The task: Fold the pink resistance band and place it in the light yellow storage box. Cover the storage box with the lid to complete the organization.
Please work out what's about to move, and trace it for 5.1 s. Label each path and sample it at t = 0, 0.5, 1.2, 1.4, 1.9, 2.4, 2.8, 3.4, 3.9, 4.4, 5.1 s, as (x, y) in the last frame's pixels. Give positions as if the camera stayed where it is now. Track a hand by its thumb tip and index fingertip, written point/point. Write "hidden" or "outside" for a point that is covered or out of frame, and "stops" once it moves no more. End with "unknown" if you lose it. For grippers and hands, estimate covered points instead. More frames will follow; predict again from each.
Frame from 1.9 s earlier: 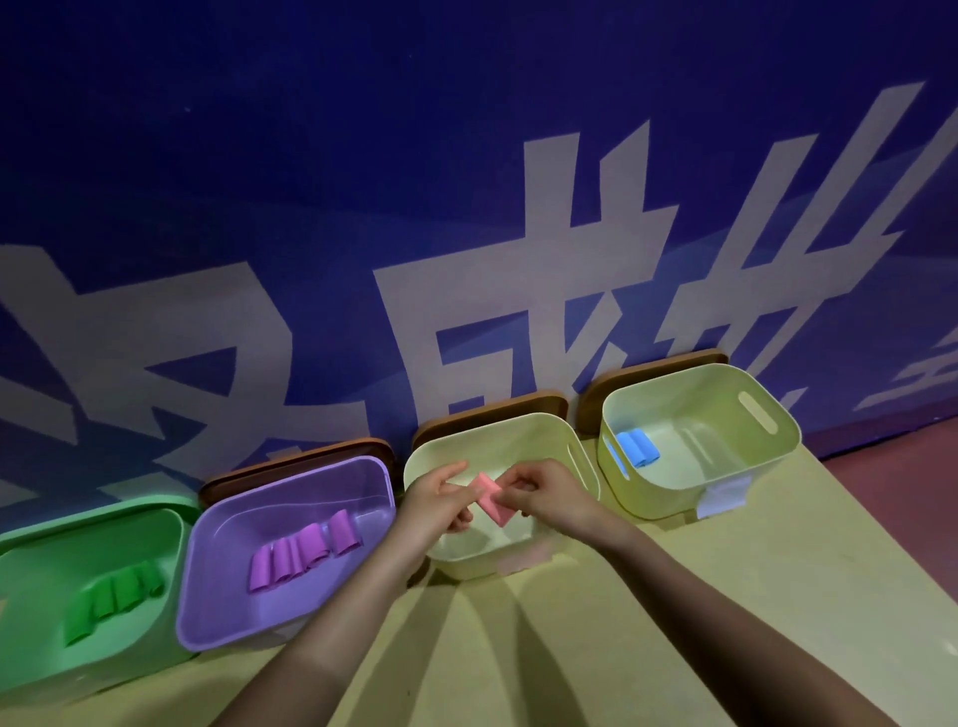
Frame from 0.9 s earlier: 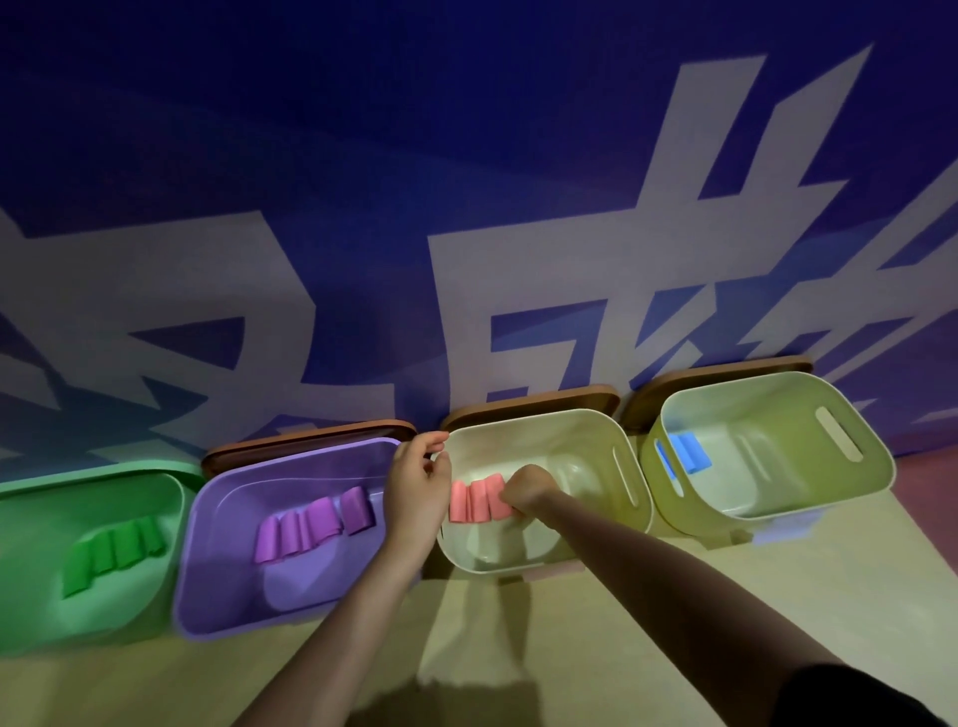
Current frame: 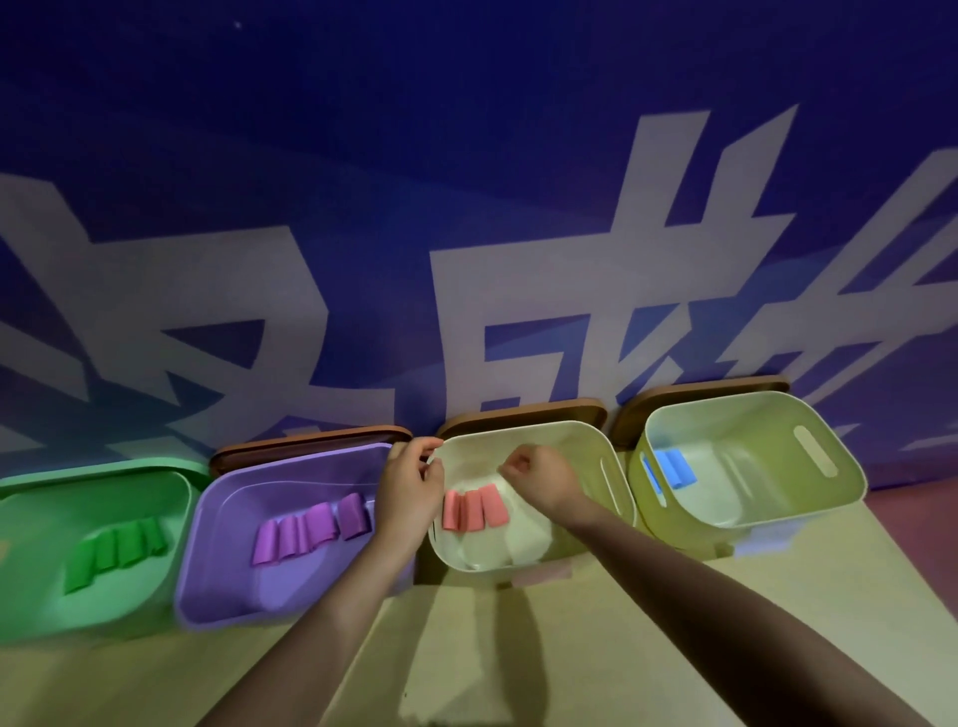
smooth brown lid: (521, 415) (514, 423) (516, 474) (521, 515) (526, 476) (524, 491) (523, 491) (526, 493) (522, 498) (520, 495) (532, 495)
left hand: (435, 455)/(442, 440) (428, 505)/(425, 487) (383, 464)/(420, 475) (442, 482)/(443, 495) (447, 527)/(442, 485) (433, 513)/(432, 496) (430, 497)/(432, 489) (483, 482)/(465, 441) (485, 488)/(462, 452) (484, 488)/(467, 445) (640, 443)/(636, 433)
right hand: (501, 466)/(504, 470) (537, 419)/(539, 407) (550, 467)/(558, 459) (547, 541)/(551, 529) (604, 480)/(628, 449) (586, 487)/(628, 453) (583, 480)/(630, 449) (565, 470)/(594, 429) (564, 476)/(588, 429) (564, 475)/(587, 433) (786, 408)/(783, 383)

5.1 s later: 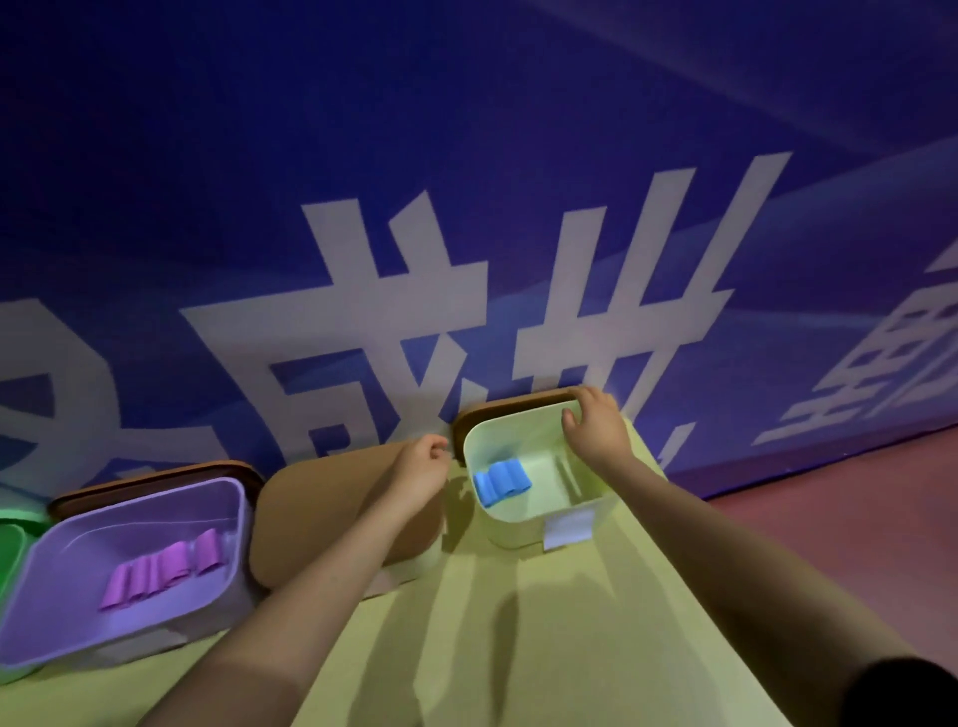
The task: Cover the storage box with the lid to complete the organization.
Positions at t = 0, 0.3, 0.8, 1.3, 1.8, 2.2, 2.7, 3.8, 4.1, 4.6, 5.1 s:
smooth brown lid: (518, 403) (516, 411) (525, 399) (553, 451) (546, 458) (541, 459) (544, 462) (560, 459) stops
ribbed orange-brown lid: (153, 483) (153, 483) (153, 483) (153, 483) (153, 483) (153, 483) (153, 483) (153, 483) (153, 483) (163, 482) (132, 475)
left hand: (444, 453)/(448, 445) (464, 423)/(443, 417) (468, 390)/(466, 408) (491, 475)/(496, 470) (484, 465)/(474, 462) (467, 458)/(470, 467) (504, 438)/(477, 410) (365, 452)/(377, 448) (116, 540)/(128, 552) (20, 585)/(32, 580) outside/(19, 555)
right hand: (567, 411)/(570, 390) (561, 399)/(562, 390) (592, 372)/(588, 373) (612, 470)/(613, 468) (597, 442)/(624, 414) (588, 441)/(620, 414) (575, 428)/(588, 397) (424, 463)/(420, 471) (228, 518)/(223, 536) (200, 471)/(222, 467) (163, 454)/(184, 456)

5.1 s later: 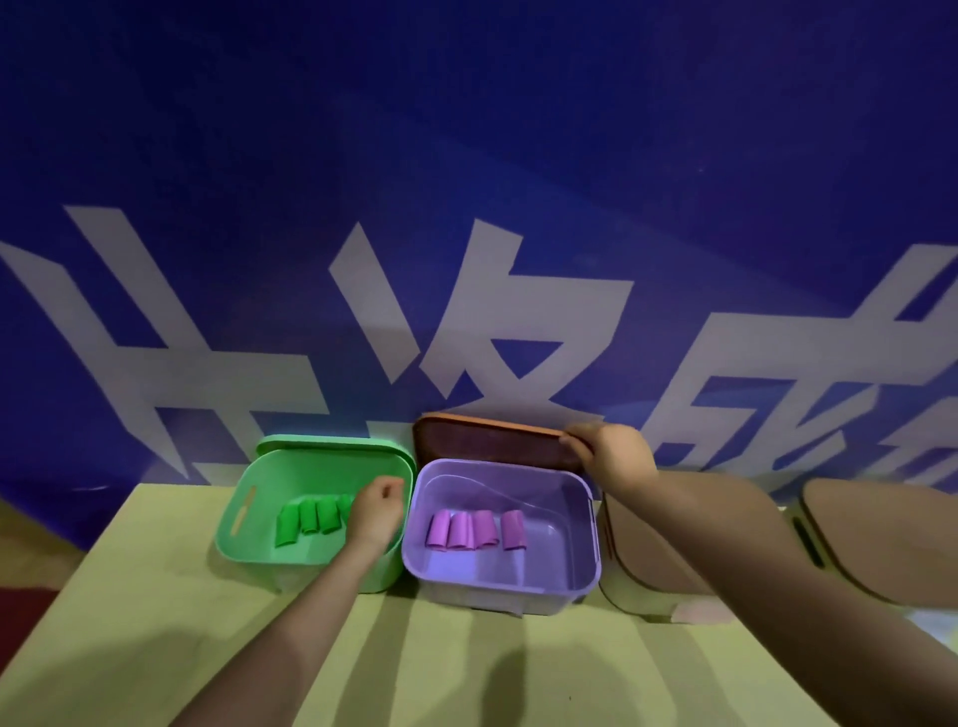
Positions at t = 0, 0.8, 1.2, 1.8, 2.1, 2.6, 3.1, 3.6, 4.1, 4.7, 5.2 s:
ribbed orange-brown lid: (501, 442) (498, 524) (502, 522) (499, 531) (507, 526) (508, 525) (513, 526) (512, 528) stops
left hand: (394, 485)/(401, 485) (410, 532)/(406, 527) (417, 520)/(421, 510) (409, 534)/(408, 527) (419, 523)/(414, 528) (427, 529)/(414, 514) (480, 510)/(475, 469) (486, 511)/(468, 469) (481, 503)/(468, 466) (434, 486)/(437, 478) (469, 501)/(454, 473)
right hand: (564, 433)/(567, 438) (561, 569)/(571, 567) (547, 532)/(571, 491) (546, 557)/(564, 500) (550, 545)/(572, 498) (562, 544)/(568, 492) (550, 539)/(567, 494) (550, 539)/(567, 498) (543, 525)/(567, 503) (544, 490)/(558, 463) (543, 489)/(556, 458)

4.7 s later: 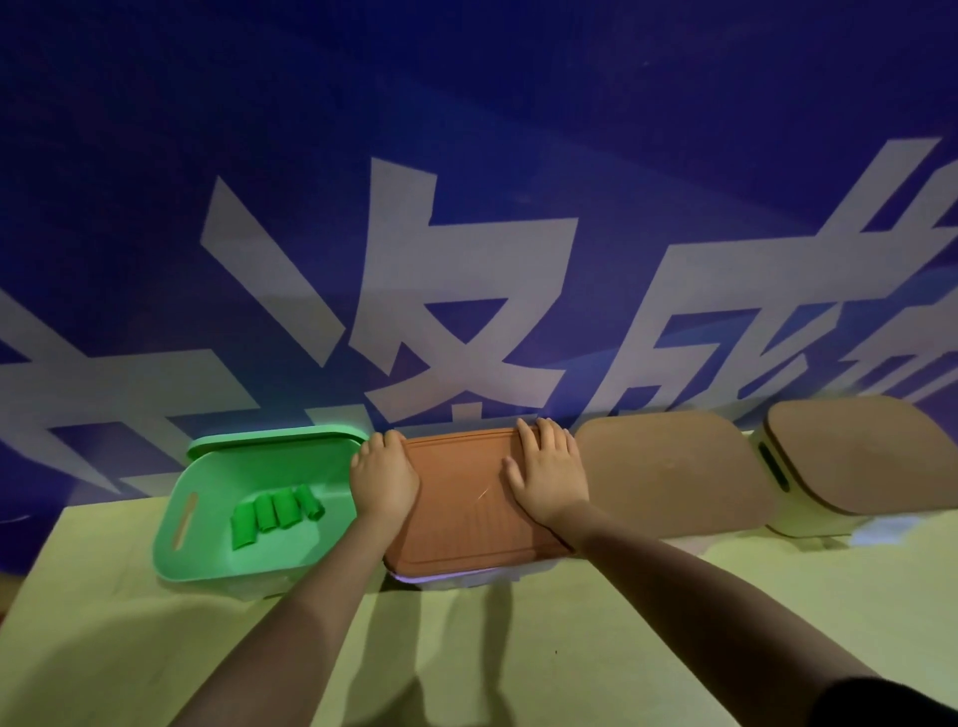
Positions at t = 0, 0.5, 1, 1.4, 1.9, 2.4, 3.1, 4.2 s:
left hand: (394, 465)/(397, 456) (431, 477)/(413, 448) (434, 499)/(412, 462) (409, 506)/(395, 473) (406, 528)/(399, 488) (399, 536)/(382, 541) (388, 530)/(398, 551) (387, 547)/(403, 507)
right hand: (509, 454)/(523, 422) (508, 453)/(519, 417) (504, 455)/(515, 418) (488, 497)/(509, 441) (489, 505)/(507, 447) (490, 502)/(509, 450) (505, 511)/(519, 458) (408, 543)/(405, 488)

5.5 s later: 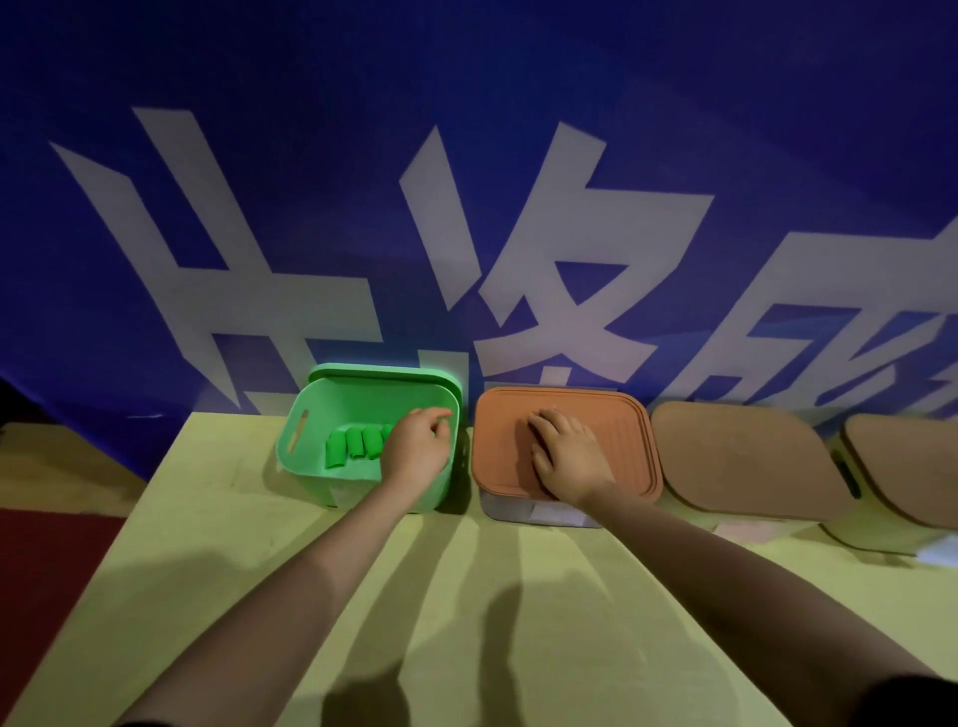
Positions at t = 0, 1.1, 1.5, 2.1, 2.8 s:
green plastic lid: (386, 373) (374, 401) (375, 447) (375, 449) (387, 431)
left hand: (440, 417)/(449, 405) (282, 431)/(302, 444) (296, 443)/(299, 443) (339, 429)/(327, 396) (348, 415)/(332, 388)
right hand: (534, 442)/(530, 413) (418, 391)/(414, 379) (415, 508)/(405, 499) (404, 450)/(422, 405) (411, 430)/(427, 390)

